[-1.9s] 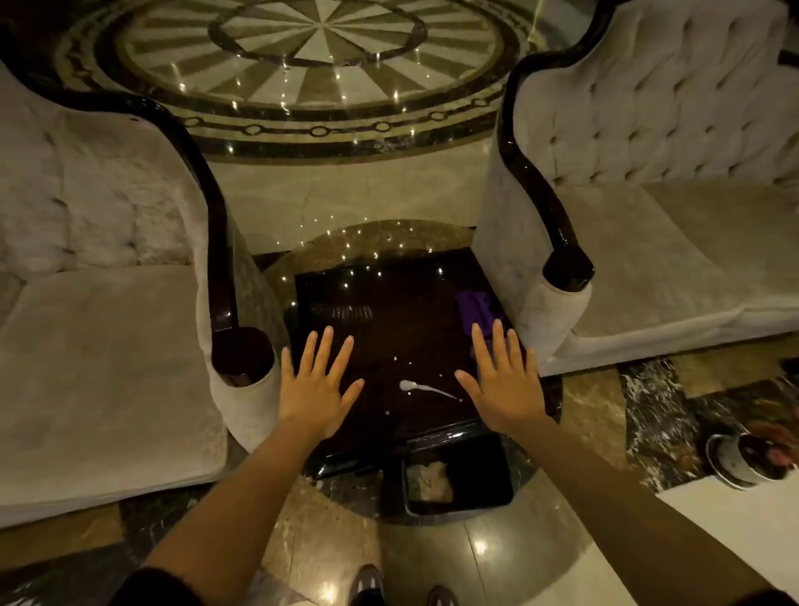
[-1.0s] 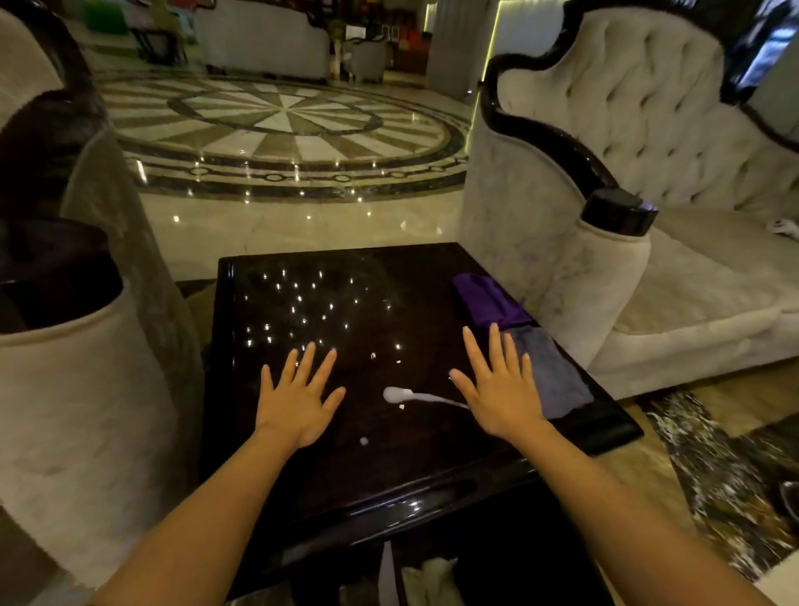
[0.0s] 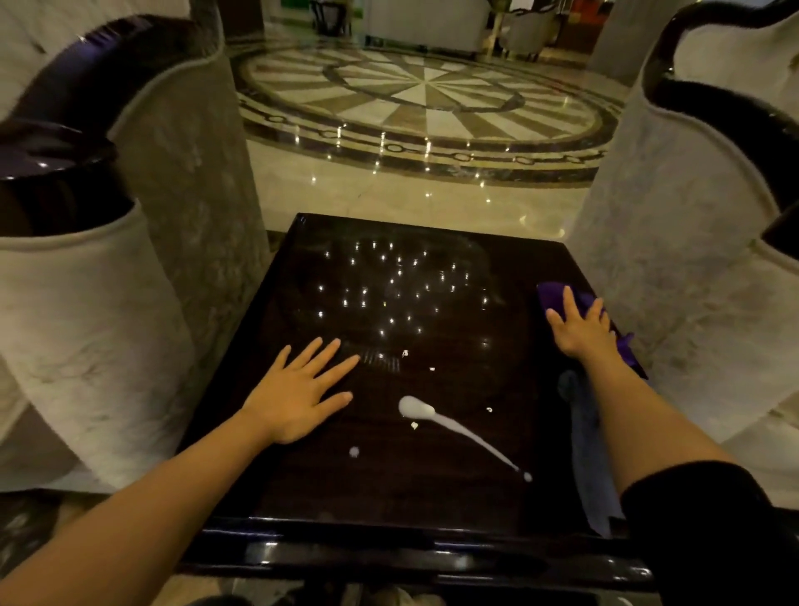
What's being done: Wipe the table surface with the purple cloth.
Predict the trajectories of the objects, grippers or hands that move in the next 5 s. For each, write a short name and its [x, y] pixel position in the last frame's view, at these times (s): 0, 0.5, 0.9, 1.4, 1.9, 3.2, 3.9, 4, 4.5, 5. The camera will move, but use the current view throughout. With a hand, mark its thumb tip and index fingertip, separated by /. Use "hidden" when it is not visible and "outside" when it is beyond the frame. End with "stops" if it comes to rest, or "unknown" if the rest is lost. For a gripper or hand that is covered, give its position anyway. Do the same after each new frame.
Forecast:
purple cloth: [581, 319] [540, 311] [467, 321] [430, 354] [435, 430] [547, 468] [440, 427] [422, 425] [405, 466] [458, 553]
left hand: [355, 393]/[352, 347] [350, 391]/[352, 346] [348, 390]/[342, 339] [348, 389]/[344, 346] [336, 397]/[342, 356] [323, 422]/[330, 379] [324, 421]/[329, 379] [323, 422]/[328, 379] [343, 429]/[348, 383] [321, 421]/[326, 380]
right hand: [548, 310]/[567, 289] [514, 309]/[520, 290] [446, 335]/[442, 320] [411, 372]/[399, 345] [426, 456]/[407, 429] [547, 444]/[552, 417] [415, 411]/[413, 379] [401, 412]/[395, 380] [400, 472]/[370, 453] [461, 565]/[422, 543]

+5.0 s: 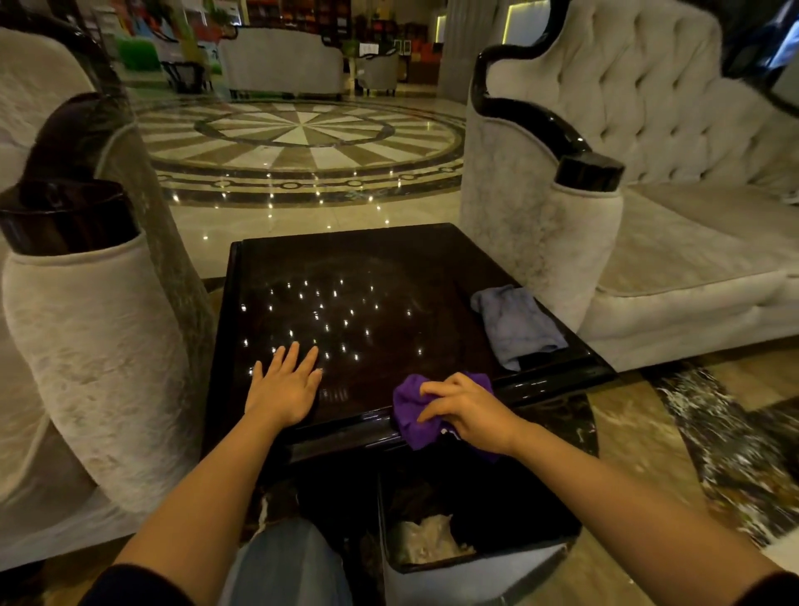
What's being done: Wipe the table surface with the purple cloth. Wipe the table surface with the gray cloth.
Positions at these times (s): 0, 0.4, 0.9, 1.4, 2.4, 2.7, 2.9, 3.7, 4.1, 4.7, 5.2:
purple cloth: [437, 409] [510, 427] [516, 425] [523, 416] [456, 252] [463, 263] [464, 262] stops
gray cloth: [516, 324] [516, 324] [516, 324] [516, 324] [516, 324] [516, 324] [516, 324] [515, 324] [440, 284] [370, 286] [357, 327]
left hand: [317, 367]/[310, 343] [350, 375]/[342, 338] [477, 498]/[501, 442] [473, 492]/[491, 440] [335, 328]/[328, 304] [334, 328]/[326, 302] [335, 327]/[328, 302] [332, 327]/[326, 304] [313, 344]/[305, 319] [314, 351]/[304, 327] [310, 355]/[302, 331]
right hand: [441, 416]/[413, 414] [504, 419]/[481, 400] [511, 404]/[499, 380] [513, 393]/[502, 369] [452, 246]/[449, 237] [461, 255]/[463, 251] [451, 258]/[460, 256] [495, 310]/[492, 296] [424, 272]/[414, 251] [343, 300]/[334, 286] [336, 353]/[318, 342]

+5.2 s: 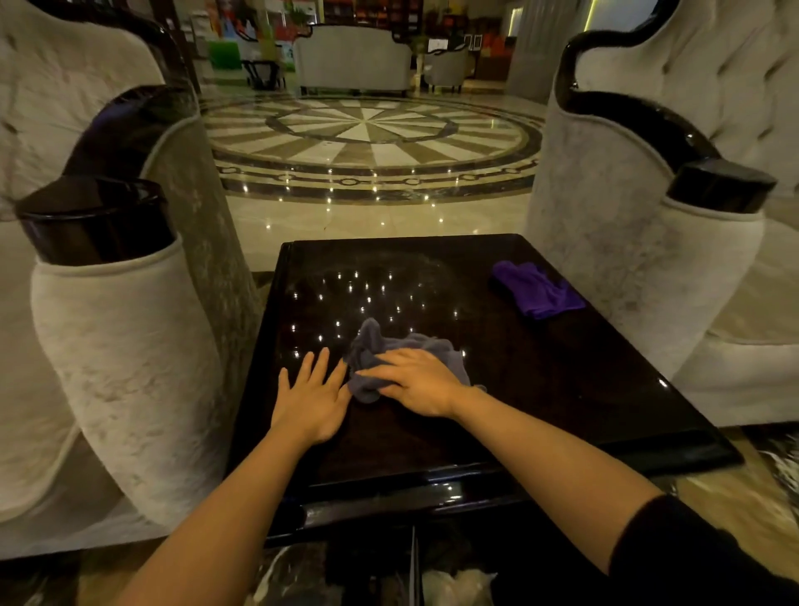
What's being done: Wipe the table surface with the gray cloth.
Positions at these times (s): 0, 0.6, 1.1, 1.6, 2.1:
gray cloth: [403, 362] [484, 461] [533, 318] [508, 330] [481, 429]
right hand: [376, 385]/[357, 368] [457, 463]/[432, 461] [500, 297]/[484, 286] [473, 327]/[470, 309] [444, 442]/[423, 415]

